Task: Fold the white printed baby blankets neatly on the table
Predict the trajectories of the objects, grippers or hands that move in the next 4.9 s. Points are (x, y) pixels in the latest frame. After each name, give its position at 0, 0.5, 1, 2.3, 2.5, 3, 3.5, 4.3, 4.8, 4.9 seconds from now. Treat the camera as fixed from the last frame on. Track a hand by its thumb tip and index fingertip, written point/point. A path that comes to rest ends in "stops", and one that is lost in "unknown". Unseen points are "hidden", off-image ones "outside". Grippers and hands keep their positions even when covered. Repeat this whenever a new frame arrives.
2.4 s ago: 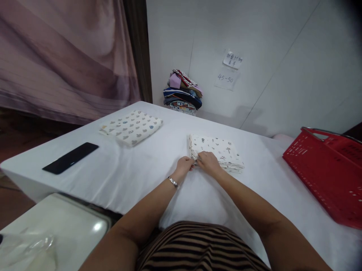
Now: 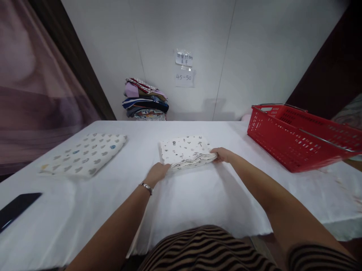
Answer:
left hand: (169, 166)/(166, 171) (173, 169)/(168, 173) (164, 150)/(164, 152) (165, 161)/(157, 161) (164, 159)/(160, 154) (180, 160)/(180, 161) (180, 158)/(180, 162) (184, 158)/(185, 160) stops
right hand: (210, 153)/(210, 155) (217, 155)/(218, 151) (220, 148)/(221, 143) (209, 157)/(212, 149) (201, 157)/(197, 152) (195, 158)/(192, 158) stops

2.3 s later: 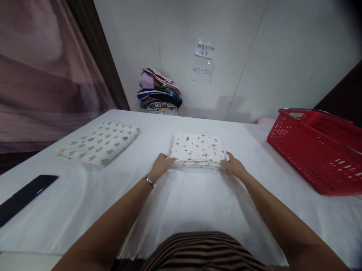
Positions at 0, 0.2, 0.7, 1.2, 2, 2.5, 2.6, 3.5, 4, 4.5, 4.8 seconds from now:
left hand: (175, 159)/(167, 158) (175, 157)/(171, 151) (191, 160)/(191, 161) (191, 158)/(191, 163) (197, 159)/(197, 161) (196, 160)/(196, 162) (196, 160)/(196, 163) (194, 163)/(194, 162) stops
right hand: (222, 161)/(226, 152) (215, 161)/(211, 154) (207, 160)/(204, 160) (207, 159)/(205, 162) (207, 160)/(204, 161) (205, 160)/(204, 160) (205, 160)/(204, 161) (204, 162)/(204, 164) (207, 162)/(205, 163) (206, 164)/(203, 163) (226, 158)/(223, 157)

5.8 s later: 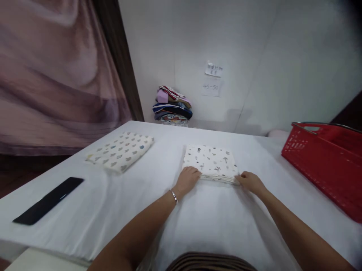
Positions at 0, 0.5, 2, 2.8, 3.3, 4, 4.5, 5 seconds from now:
left hand: (199, 176)/(201, 175) (199, 178)/(201, 178) (200, 183)/(202, 181) (189, 168)/(193, 167) (185, 160)/(186, 163) (190, 156)/(188, 159) (189, 154)/(187, 158) (188, 150)/(187, 154)
right hand: (236, 176)/(239, 180) (220, 169)/(222, 163) (187, 152)/(188, 146) (190, 161)/(190, 155) (186, 169)/(186, 162) (185, 172)/(184, 166) (185, 174)/(183, 167) (190, 167)/(188, 161)

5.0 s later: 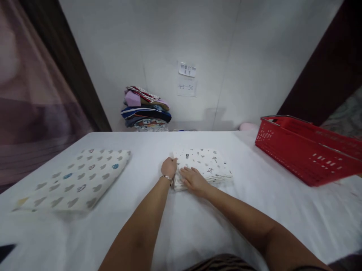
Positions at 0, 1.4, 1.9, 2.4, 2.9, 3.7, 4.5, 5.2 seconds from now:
left hand: (176, 158)/(175, 162) (190, 157)/(183, 152) (225, 179)/(227, 174) (226, 175)/(225, 171) (226, 173)/(226, 171) (228, 178)/(228, 174) (227, 176)/(227, 176) (218, 180)/(217, 178)
right hand: (183, 178)/(179, 171) (227, 156)/(224, 157) (230, 177)/(233, 178) (231, 178)/(229, 176) (231, 177)/(228, 175) (233, 179)/(232, 180) (234, 176)/(230, 175) (233, 178)/(230, 176)

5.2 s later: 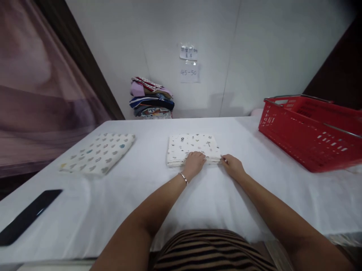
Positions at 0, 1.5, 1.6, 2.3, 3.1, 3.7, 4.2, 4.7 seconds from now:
left hand: (205, 160)/(206, 159) (167, 165)/(171, 163) (167, 165)/(171, 163) (176, 161)/(177, 161) (175, 165)/(177, 166) (173, 166)/(177, 166) (170, 150)/(173, 150) (170, 142)/(172, 139)
right hand: (222, 160)/(220, 159) (221, 162)/(218, 158) (221, 162)/(218, 158) (205, 158)/(202, 157) (205, 164)/(203, 163) (172, 153)/(173, 147) stops

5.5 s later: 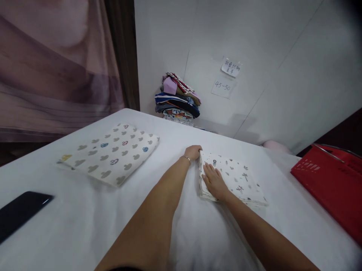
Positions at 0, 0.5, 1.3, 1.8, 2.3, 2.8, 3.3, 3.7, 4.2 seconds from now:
folded white blanket with small prints: (230, 177) (230, 178) (229, 178) (228, 177) (229, 177) (230, 179) (231, 178) (225, 175) (214, 174)
left hand: (199, 153)/(203, 152) (197, 155)/(203, 151) (204, 157)/(198, 162) (203, 156)/(197, 163) (202, 160)/(198, 166) (217, 170)/(213, 167) (230, 180)/(224, 166) (261, 213)/(257, 191) unknown
right hand: (203, 175)/(203, 166) (203, 175)/(203, 166) (202, 175)/(202, 165) (202, 174)/(202, 165) (201, 175)/(200, 165) (201, 187)/(199, 176) (264, 175)/(257, 169) (245, 165)/(241, 159) (242, 161)/(237, 159)

